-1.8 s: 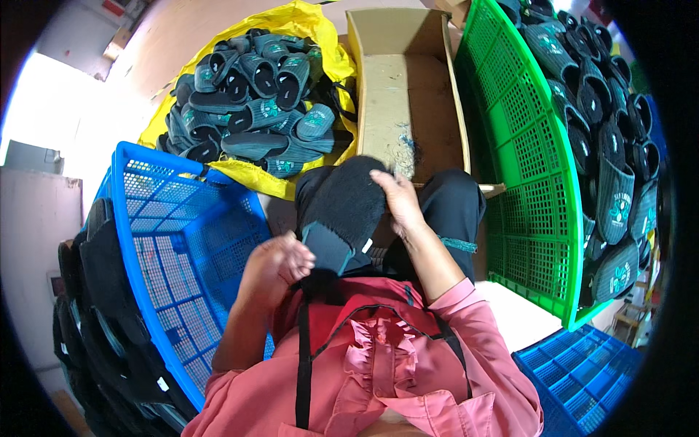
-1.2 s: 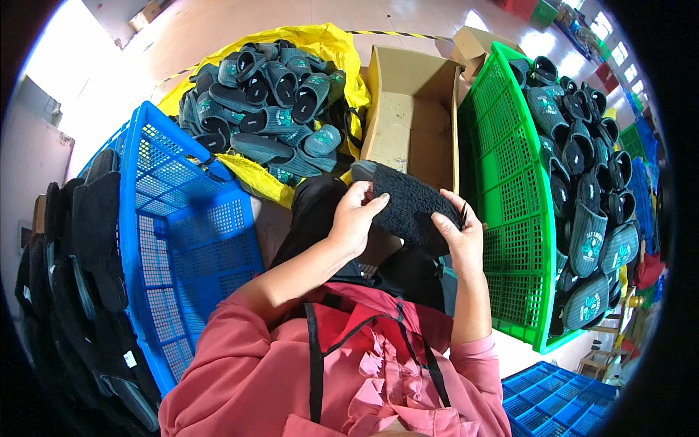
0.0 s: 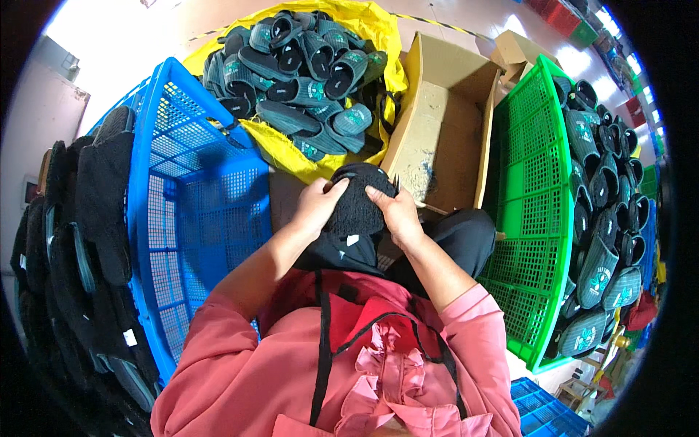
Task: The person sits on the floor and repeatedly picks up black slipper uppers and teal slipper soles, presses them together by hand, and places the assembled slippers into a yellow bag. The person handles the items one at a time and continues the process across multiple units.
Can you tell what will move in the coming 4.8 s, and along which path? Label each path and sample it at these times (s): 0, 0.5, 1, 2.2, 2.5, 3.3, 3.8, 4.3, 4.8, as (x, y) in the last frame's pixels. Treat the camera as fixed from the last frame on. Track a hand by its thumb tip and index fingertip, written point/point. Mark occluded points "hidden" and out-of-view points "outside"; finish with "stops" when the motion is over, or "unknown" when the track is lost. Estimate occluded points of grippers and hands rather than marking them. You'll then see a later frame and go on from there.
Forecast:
teal slipper with black fleece lining: (358, 203) (354, 210) (365, 194) (367, 189) (374, 184) (360, 187) (368, 175) (382, 159) (360, 187)
small metal thread snips: (396, 185) (396, 193) (396, 202) hidden hidden (399, 183) (409, 176) (404, 172) (393, 197)
left hand: (344, 183)/(338, 191) (347, 233)/(333, 215) (347, 201)/(342, 190) (364, 165)/(360, 160) (370, 179)/(369, 172) (362, 218)/(370, 191) (370, 198)/(378, 173) (378, 161)/(375, 162) (360, 204)/(366, 193)
right hand: (368, 189)/(370, 182) (367, 196)/(372, 185) (374, 190)/(379, 187) (367, 185)/(365, 188) (370, 182)/(367, 186) (385, 189)/(388, 183) (394, 182)/(394, 177) (391, 179)/(392, 176) (376, 209)/(380, 201)

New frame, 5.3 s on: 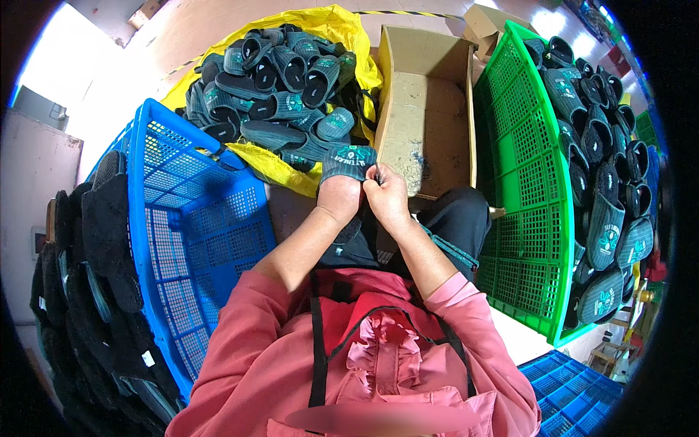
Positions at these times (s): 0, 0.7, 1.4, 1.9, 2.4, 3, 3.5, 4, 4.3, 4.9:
teal slipper with black fleece lining: (347, 175) (340, 173) (336, 188) (348, 203) (352, 204) (344, 209) stops
small metal thread snips: (379, 176) (363, 189) (411, 190) (400, 189) (406, 189) (414, 187) (416, 197) (410, 200) (411, 200) (419, 196)
left hand: (360, 184)/(359, 186) (363, 180)/(359, 175) (357, 183)/(358, 170) (374, 194)/(375, 187) (375, 208)/(379, 192) (373, 215)/(388, 197) (357, 217)/(359, 200) stops
right hand: (370, 180)/(371, 180) (357, 189)/(358, 187) (388, 186)/(386, 182) (373, 185)/(392, 187) (392, 179)/(395, 190) (400, 179)/(388, 180) (397, 194)/(395, 181) (386, 193)/(392, 187) (389, 192)/(393, 187) (394, 195)/(393, 186)

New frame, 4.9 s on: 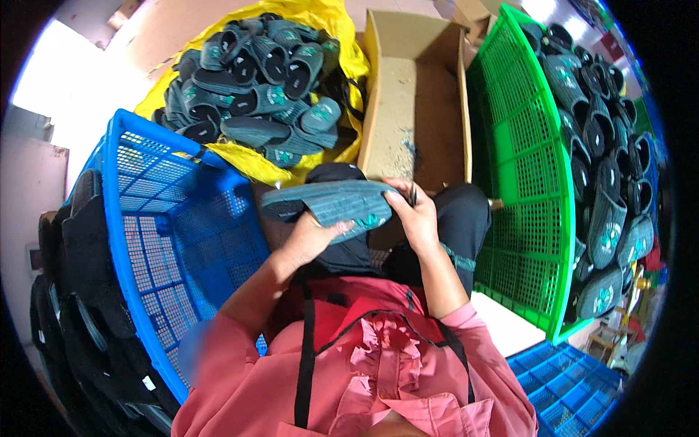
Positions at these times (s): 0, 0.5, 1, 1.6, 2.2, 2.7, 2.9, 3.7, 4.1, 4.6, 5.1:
teal slipper with black fleece lining: (331, 206) (384, 210) (317, 96) (285, 37) stops
teal slipper with black fleece lining: hidden hidden hidden hidden (43, 278) (50, 265) (48, 262) (327, 196) (354, 212) (362, 208) (362, 208)
small metal thread snips: (413, 196) (461, 187) (444, 186) (439, 185) (440, 178) (438, 177) (441, 178) (433, 195) (421, 216) stops
left hand: (351, 225)/(352, 206) (325, 200)/(312, 175) (256, 124)/(269, 121) (272, 169)/(275, 167) (147, 226)/(116, 202) (55, 240)/(45, 238) (51, 235)/(48, 232) (305, 195)/(322, 154) (339, 228)/(356, 196) (377, 226)/(385, 201) (387, 196)/(381, 195)
right hand: (386, 196)/(385, 184) (444, 179)/(437, 182) (440, 173)/(423, 180) (423, 184)/(416, 182) (425, 179)/(416, 173) (422, 179)/(414, 172) (424, 180)/(416, 174) (410, 200)/(404, 180) (389, 226)/(390, 202) stops

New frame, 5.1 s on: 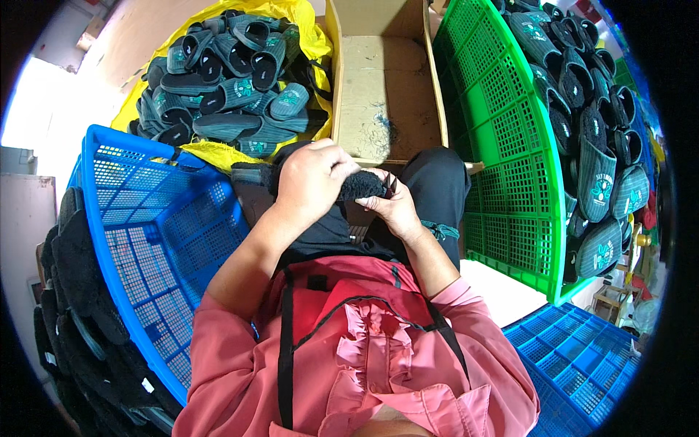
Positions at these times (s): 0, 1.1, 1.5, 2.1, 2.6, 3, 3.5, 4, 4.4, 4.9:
teal slipper with black fleece lining: (328, 182) (336, 160) (342, 151) (347, 162) (341, 160) (341, 161) (334, 161) (355, 146) (389, 152) (340, 201)
small metal thread snips: (389, 186) (395, 132) (418, 131) (402, 132) (384, 150) (428, 131) (427, 137) (450, 132) (468, 169) (412, 162)
left hand: (352, 166)/(346, 167) (326, 171)/(322, 157) (309, 153)/(320, 148) (316, 161)/(320, 162) (316, 158)/(318, 161) (318, 169)/(333, 164) (314, 163)/(336, 160) (313, 144)/(316, 144) (369, 159)/(361, 163) (326, 170)/(337, 173)
right hand: (360, 201)/(359, 175) (373, 131)/(377, 135) (401, 124)/(393, 123) (376, 129)/(378, 130) (356, 157)/(356, 137) (408, 121)/(405, 133) (403, 130)/(403, 127) (431, 126)/(415, 110) (427, 173)/(436, 147) (345, 210)/(356, 188)

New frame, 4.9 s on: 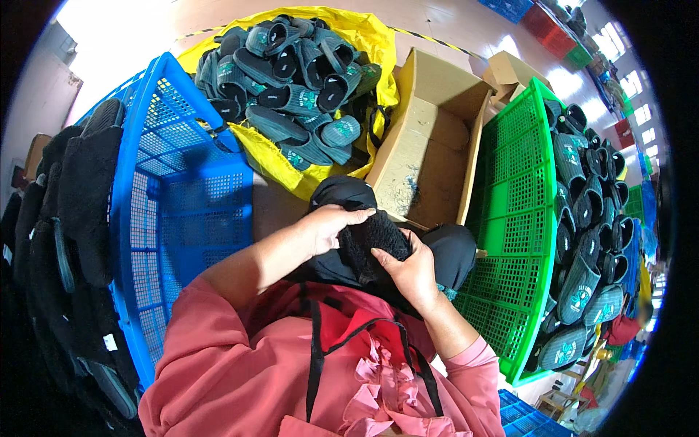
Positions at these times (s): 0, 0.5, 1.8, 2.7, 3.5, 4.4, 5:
teal slipper with black fleece lining: (374, 243) (362, 222) (354, 222) (358, 213) (333, 220) (336, 211) (352, 192)
small metal thread snips: (443, 232) (402, 213) (396, 227) hidden (380, 216) (382, 199) (395, 194)
left hand: (369, 211)/(374, 216) (361, 193)/(359, 187) (336, 229)/(325, 223) (349, 199)/(345, 193) (341, 203)/(346, 199) (340, 248)/(348, 221) (359, 212)/(360, 203)
right hand: (374, 252)/(388, 236) (368, 220)/(375, 213) (369, 216)/(373, 216) (352, 213)/(359, 208) (359, 224)/(366, 205) (367, 207)/(368, 204) (380, 199)/(381, 199)

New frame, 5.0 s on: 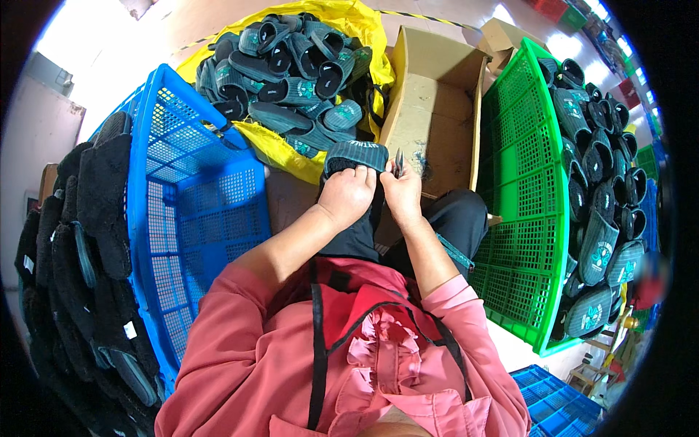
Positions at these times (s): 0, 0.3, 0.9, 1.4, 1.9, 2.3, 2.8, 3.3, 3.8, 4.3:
teal slipper with black fleece lining: (355, 167) (363, 150) (363, 154) (366, 152) (359, 153) (368, 143) (349, 164) (372, 185) (395, 191) (387, 196)
small metal thread snips: (398, 164) (396, 157) (396, 168) (403, 157) (390, 155) (389, 163) (426, 177) (435, 170) (469, 190) (468, 188)
left hand: (364, 185)/(363, 176) (369, 158)/(366, 159) (370, 174)/(374, 165) (376, 171)/(374, 171) (362, 188)/(363, 178) (392, 139)/(384, 139) (379, 167)/(387, 145) (401, 197)/(416, 175) (341, 212)/(332, 184) (323, 211)/(325, 198)
right hand: (383, 171)/(384, 170) (384, 166)/(385, 166) (383, 165)/(389, 159) (390, 163)/(390, 163) (381, 161)/(381, 159) (380, 170)/(381, 168) (404, 172)/(400, 164) (425, 162)/(416, 158) (461, 182)/(451, 164) (455, 184)/(449, 169)

